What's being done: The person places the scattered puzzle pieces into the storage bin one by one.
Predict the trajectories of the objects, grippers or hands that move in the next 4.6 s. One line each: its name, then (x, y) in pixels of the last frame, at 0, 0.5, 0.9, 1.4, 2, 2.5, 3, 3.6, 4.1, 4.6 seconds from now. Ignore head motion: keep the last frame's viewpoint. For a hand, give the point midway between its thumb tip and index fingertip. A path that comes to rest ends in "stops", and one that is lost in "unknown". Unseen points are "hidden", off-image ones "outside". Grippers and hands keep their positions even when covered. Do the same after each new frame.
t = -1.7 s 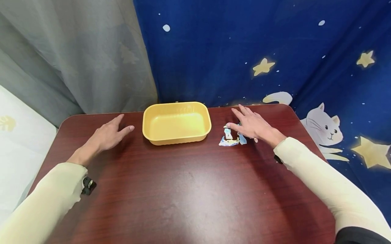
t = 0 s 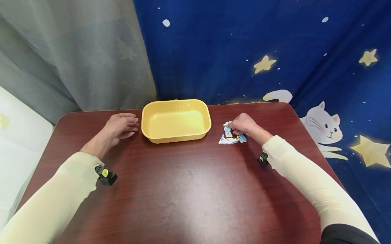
blue and white puzzle piece: (228, 132) (228, 132) (228, 132) (228, 133) (228, 132) (228, 128) (224, 124) (222, 115) (213, 110) (202, 110)
left hand: (132, 117) (138, 116) (140, 116) stops
right hand: (226, 128) (225, 131) (226, 131) (226, 132) (226, 132) (224, 125) (222, 120) (222, 111) (212, 106) (201, 106)

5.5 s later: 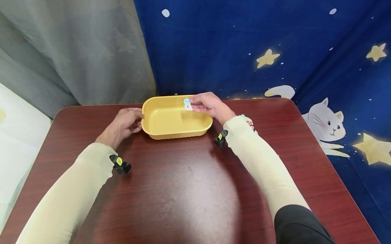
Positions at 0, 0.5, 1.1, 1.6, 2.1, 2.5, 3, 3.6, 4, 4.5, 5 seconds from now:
blue and white puzzle piece: (188, 104) (179, 107) (170, 110) (164, 112) (160, 112) (158, 114) stops
right hand: (186, 100) (177, 102) (168, 105) (162, 107) (158, 109) stops

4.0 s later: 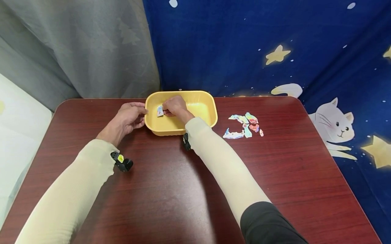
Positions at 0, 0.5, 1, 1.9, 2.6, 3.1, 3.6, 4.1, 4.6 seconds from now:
right hand: (159, 107) (160, 107) (160, 107) (162, 106) (171, 102) (179, 101) (185, 101) (200, 101) (210, 101)

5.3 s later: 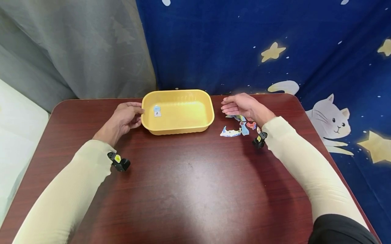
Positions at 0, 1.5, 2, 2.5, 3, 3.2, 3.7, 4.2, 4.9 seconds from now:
right hand: (220, 101) (244, 105) (246, 108) (246, 111) (244, 114) (245, 114) (246, 116) (245, 114) (245, 106)

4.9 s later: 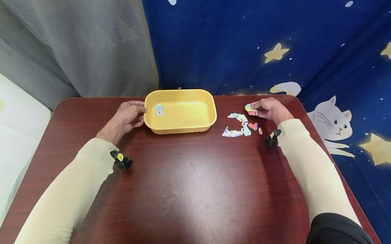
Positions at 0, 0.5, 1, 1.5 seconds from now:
green, yellow and red puzzle piece: (250, 110) (245, 105) (239, 101) (230, 98)
right hand: (248, 106) (243, 101) (236, 98) (228, 95)

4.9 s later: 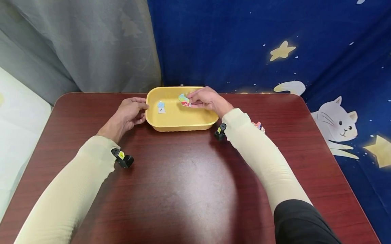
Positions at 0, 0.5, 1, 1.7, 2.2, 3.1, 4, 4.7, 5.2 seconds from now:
green, yellow and red puzzle piece: (185, 100) (178, 104) (174, 105) (171, 107) stops
right hand: (184, 99) (178, 101) (175, 103) (171, 104) (171, 103) (171, 103) (174, 100) (183, 96) (191, 95)

